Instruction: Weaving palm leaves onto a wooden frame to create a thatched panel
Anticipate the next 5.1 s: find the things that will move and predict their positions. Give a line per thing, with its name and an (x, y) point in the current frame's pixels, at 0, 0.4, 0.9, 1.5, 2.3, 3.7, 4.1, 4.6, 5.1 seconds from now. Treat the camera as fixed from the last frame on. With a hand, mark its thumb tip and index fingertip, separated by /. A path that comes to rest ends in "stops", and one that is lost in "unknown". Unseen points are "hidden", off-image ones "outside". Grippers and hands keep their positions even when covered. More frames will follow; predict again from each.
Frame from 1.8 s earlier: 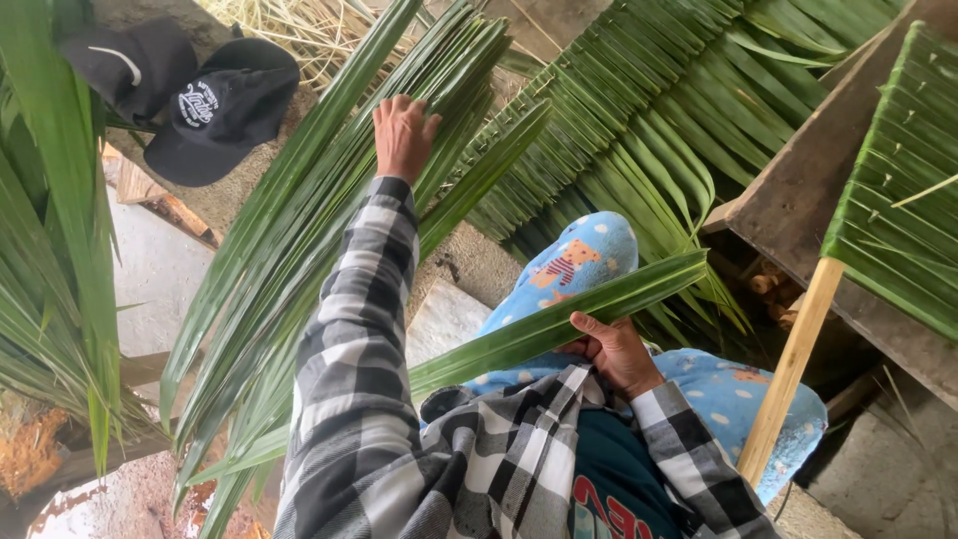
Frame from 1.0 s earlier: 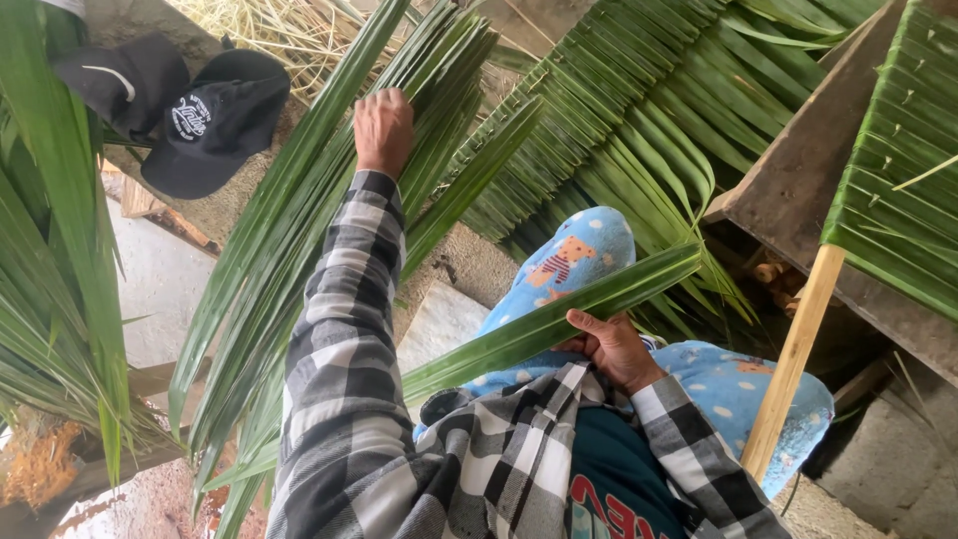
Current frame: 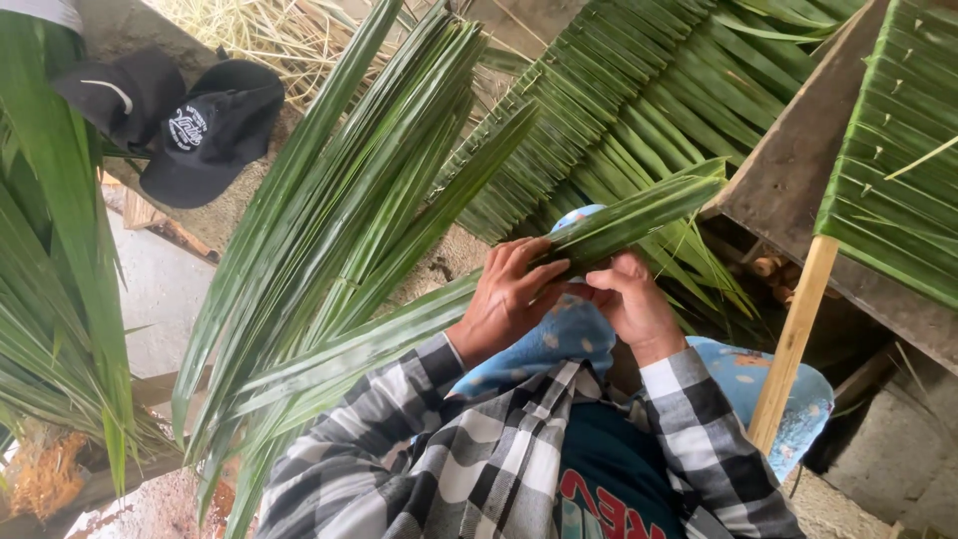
long green palm leaf: (464, 308) (486, 314) (482, 313) (488, 300) (567, 297) (547, 254) (525, 250) (527, 237) (569, 262)
long green palm leaf: (472, 287) (493, 284) (480, 269) (495, 280) (583, 261) (550, 238) (521, 259) (524, 245) (543, 221)
left hand: (566, 280)/(568, 257) (511, 268)/(505, 257) (506, 243)/(500, 245) (522, 250)/(520, 254) (613, 248)/(601, 252) (688, 281)/(661, 276) (663, 277)/(649, 273) (659, 256)/(659, 244) (626, 217)/(639, 214)
right hand: (582, 266)/(583, 252) (574, 265)/(581, 269) (583, 266)/(584, 256) (592, 276)/(598, 267) (672, 250)/(665, 257) (667, 331)/(662, 318) (699, 296)/(656, 287) (707, 292)/(680, 276) (686, 295)/(673, 272)

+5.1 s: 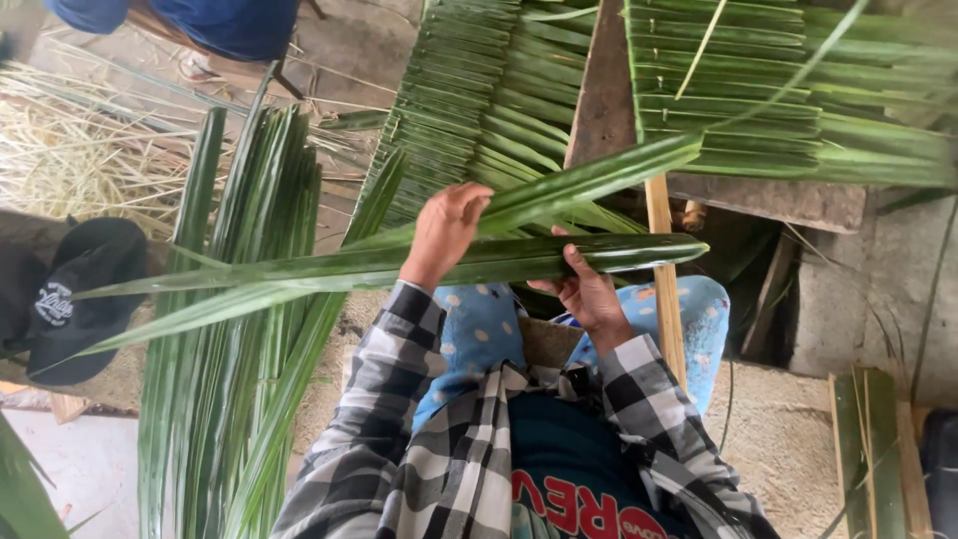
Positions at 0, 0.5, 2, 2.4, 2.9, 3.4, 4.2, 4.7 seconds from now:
long green palm leaf: (464, 264) (406, 279) (402, 287) (401, 287) (397, 286) (438, 259) (534, 194) (538, 186)
long green palm leaf: (416, 240) (408, 257) (404, 262) (403, 265) (399, 264) (432, 241) (533, 181) (538, 174)
left hand: (485, 205)/(495, 198) (506, 221)/(516, 215) (500, 226)/(511, 221) (499, 227)/(510, 220) (500, 227)/(508, 222) (548, 207)/(558, 194) (638, 205)/(645, 157) (647, 202)/(658, 153)
right hand: (570, 248)/(555, 232) (557, 247)/(553, 243) (559, 247)/(559, 246) (563, 243)/(561, 243) (566, 242)/(563, 242) (621, 224)/(617, 231) (708, 165)/(699, 179) (721, 162)/(712, 189)

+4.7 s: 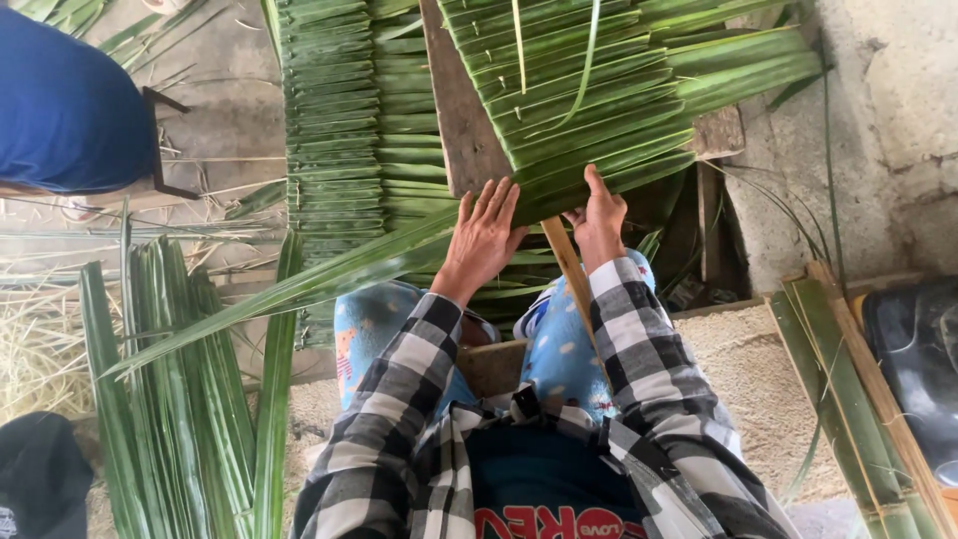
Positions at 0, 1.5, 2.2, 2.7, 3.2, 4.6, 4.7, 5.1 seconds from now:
long green palm leaf: (427, 243) (418, 241) (579, 170) (574, 180) (587, 184) stops
long green palm leaf: (422, 232) (414, 231) (580, 161) (574, 169) (586, 173) stops
thatched leaf panel on wooden stick: (591, 75) (591, 75) (573, 78) (566, 81) (581, 80) (586, 70) stops
left hand: (525, 231)/(515, 184) (489, 198)/(492, 199) (534, 179)/(515, 196) (525, 174)/(514, 186) (537, 178)/(525, 186) (502, 169)/(519, 178) (498, 175)/(522, 185) (507, 187)/(531, 193)
right hand: (591, 160)/(599, 181) (550, 165)/(575, 179) (545, 173)/(567, 185) (551, 182)/(557, 219) (633, 144)/(615, 177) (627, 153)/(644, 171) stops

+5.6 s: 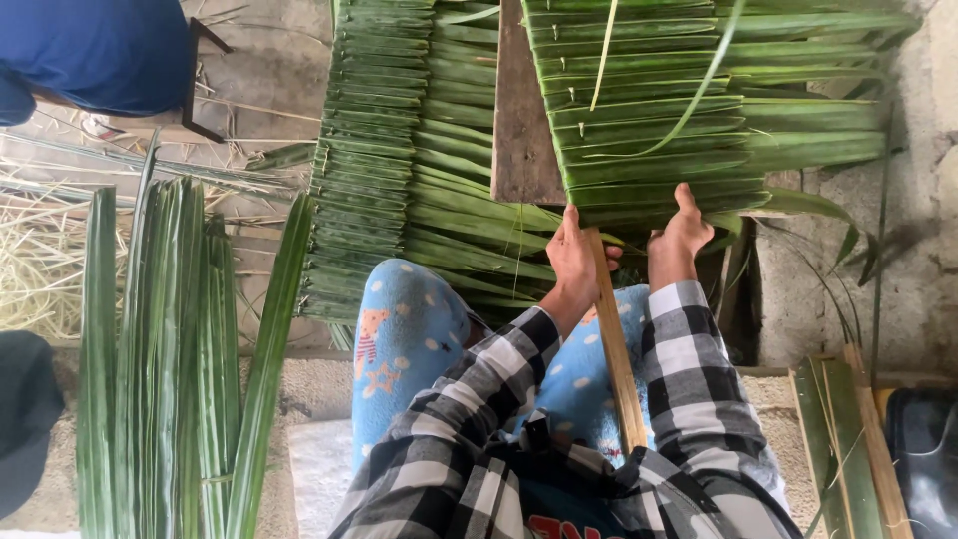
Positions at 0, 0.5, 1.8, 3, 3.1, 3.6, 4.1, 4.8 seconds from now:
thin stitching strip: (723, 49) (723, 49) (723, 49) (663, 22) (671, 4) (750, 6) (731, 8) outside
left hand: (569, 206)/(589, 219) (579, 179)/(573, 195) (544, 150)/(538, 155) (573, 163)/(572, 166) (574, 164)/(574, 164) (580, 166)/(572, 170) (580, 173)/(572, 174) (551, 199)/(560, 188)
right hand: (685, 183)/(697, 205) (682, 180)/(693, 203) (596, 188)/(601, 211) (590, 187)/(597, 215) (591, 188)/(598, 216) (590, 184)/(599, 214) (589, 185)/(597, 212) (592, 176)/(614, 213)

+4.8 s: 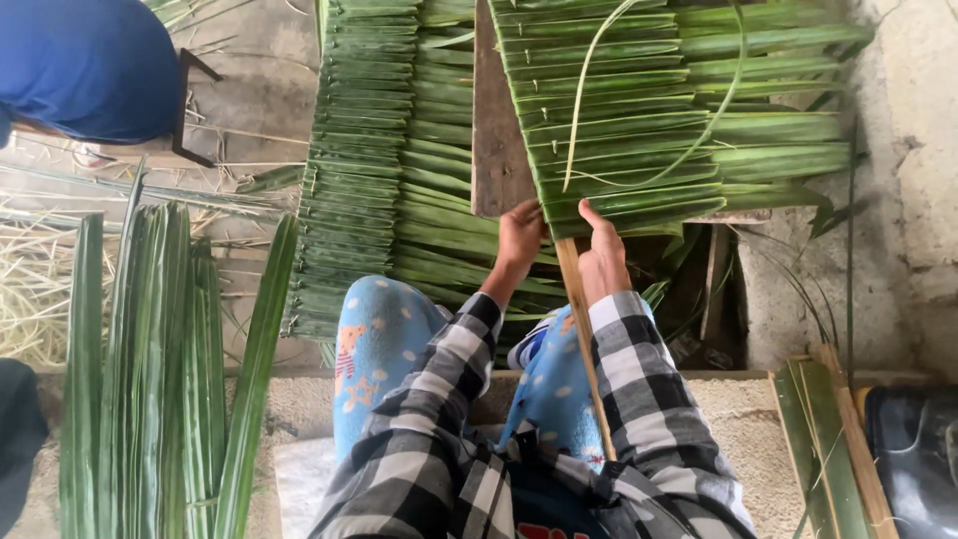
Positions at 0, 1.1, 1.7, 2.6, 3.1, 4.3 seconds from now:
thin stitching strip: (733, 22) (636, 83) (625, 75) (624, 71) (644, 74) (632, 84)
left hand: (541, 213)/(550, 202) (529, 235)/(537, 226) (554, 236)/(559, 235) (561, 235)/(564, 244) (569, 236)/(567, 246) (550, 225)/(556, 224)

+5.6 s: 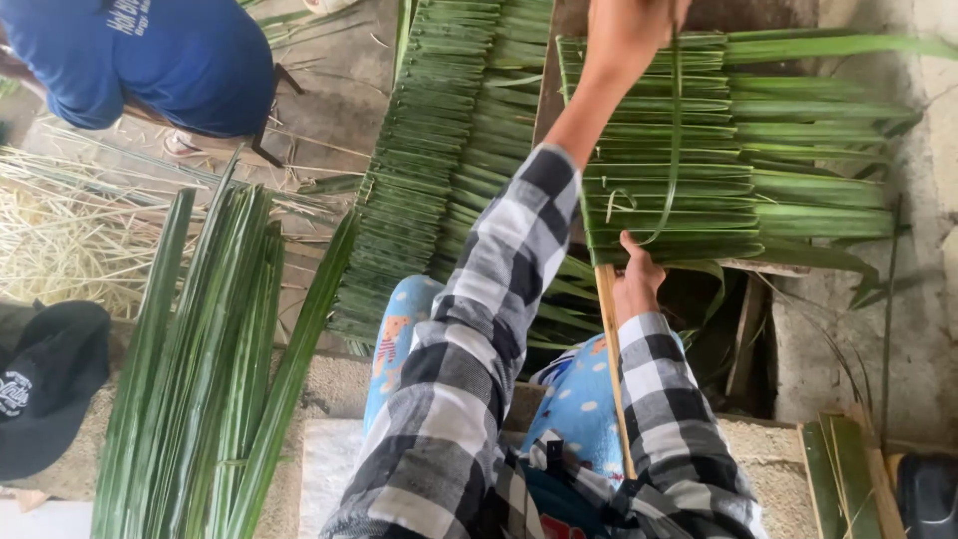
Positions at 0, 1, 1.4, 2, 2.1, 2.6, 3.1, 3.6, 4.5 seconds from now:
long green palm leaf: (674, 250) (675, 261) (680, 256) (710, 253) (718, 255) (683, 253) (679, 257) (696, 253) (696, 244)
long green palm leaf: (674, 241) (675, 252) (680, 247) (709, 244) (718, 246) (683, 244) (679, 248) (693, 243) (690, 234)
thin stitching strip: (675, 112) (644, 134) (645, 126) (676, 123) (669, 128) (663, 100) (694, 159) (728, 151) (658, 143)
thatched leaf panel on wooden stick: (696, 147) (701, 152) (699, 150) (696, 149) (696, 149) (696, 147) (697, 152) (704, 148) (644, 147)
left hand: (673, 30)/(663, 75) (627, 190)/(624, 183) (626, 244)/(638, 232) (680, 253)/(702, 262) (682, 249)/(703, 251) (647, 265)/(660, 260) (673, 324)/(684, 329) (681, 354)/(689, 324) (276, 379)/(279, 386)
right hand: (624, 229)/(636, 252) (625, 236)/(640, 258) (630, 240)/(638, 264) (636, 240)/(638, 256) (634, 239)/(639, 257) (630, 224)/(646, 251) (627, 229)/(649, 258) (655, 232)/(653, 247) (670, 276)/(666, 268)

